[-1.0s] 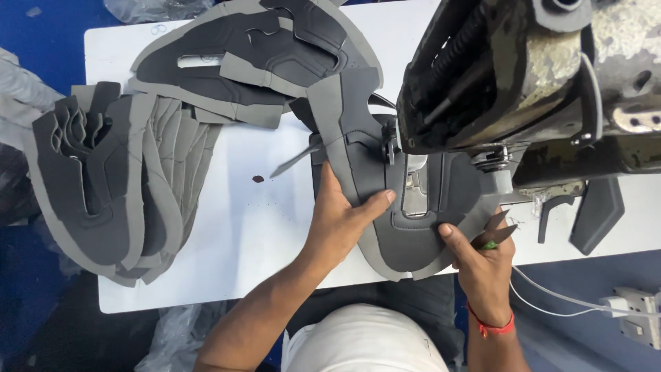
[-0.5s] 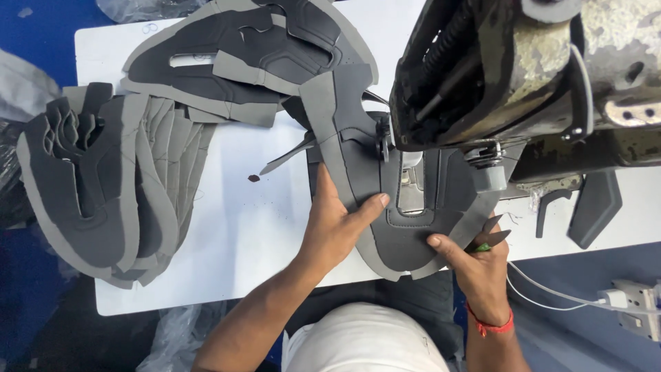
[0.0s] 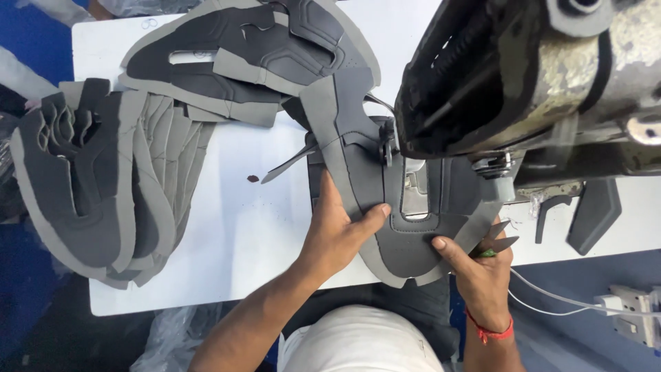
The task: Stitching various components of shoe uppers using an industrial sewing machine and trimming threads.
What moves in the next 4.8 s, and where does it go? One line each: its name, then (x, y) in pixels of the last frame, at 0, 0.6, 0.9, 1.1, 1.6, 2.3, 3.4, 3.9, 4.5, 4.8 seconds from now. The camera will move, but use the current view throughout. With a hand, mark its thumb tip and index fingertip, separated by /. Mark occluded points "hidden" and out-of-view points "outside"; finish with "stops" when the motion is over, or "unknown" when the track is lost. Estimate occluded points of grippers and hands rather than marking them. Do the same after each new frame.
black and grey shoe upper: (393, 194) (388, 159) (390, 153) (389, 148) (385, 154) (393, 154) (377, 135) stops
green-handled thread snips: (493, 244) (499, 213) (506, 196) (503, 196) (422, 241) (419, 241) hidden hidden (328, 200) (347, 257)
black and grey shoe upper: (299, 145) (299, 145) (299, 145) (299, 145) (299, 145) hidden (242, 114) (250, 116) (238, 118) (225, 62)
left hand: (384, 209)/(357, 163) (389, 171)/(362, 126) (391, 165)/(364, 116) (387, 165)/(364, 123) (377, 163)/(359, 126) (353, 105)/(330, 77) (304, 165)/(277, 135) (299, 164)/(281, 133) (295, 164)/(273, 135) (285, 116)/(265, 82)
right hand: (437, 240)/(456, 209) (448, 202)/(457, 202) (454, 187)/(465, 173) (474, 191)/(465, 190) (400, 236)/(397, 246) (406, 237)/(400, 244) (324, 175)/(324, 200) (311, 165)/(308, 190) (321, 174)/(316, 191) (325, 270)/(331, 264)

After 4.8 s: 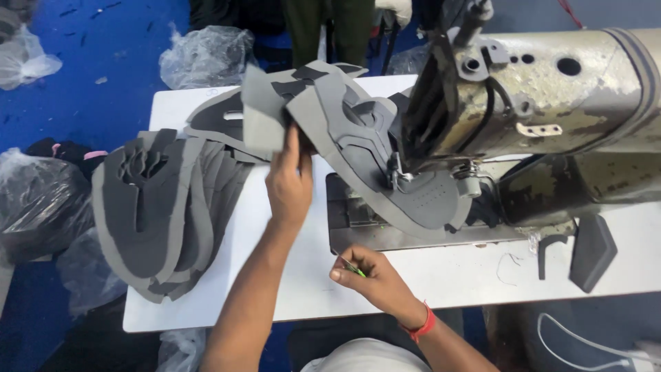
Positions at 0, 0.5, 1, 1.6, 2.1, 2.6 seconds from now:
black and grey shoe upper: (377, 165) (377, 165) (383, 178) (386, 207) (381, 204) (380, 204)
green-handled thread snips: (352, 268) (384, 277) (383, 280) (445, 234) (428, 228) (425, 237)
black and grey shoe upper: (268, 112) (236, 8) hidden hidden hidden hidden
left hand: (307, 152)/(295, 126) (230, 25)/outside (375, 139)/(368, 127) (379, 203)/(363, 186) (373, 199)/(366, 181) (371, 197)/(367, 173)
right hand: (334, 277)/(338, 274) (368, 282)/(374, 288) (369, 284)/(370, 290) (437, 223)/(436, 202) (430, 227)/(420, 194) (427, 231)/(417, 198)

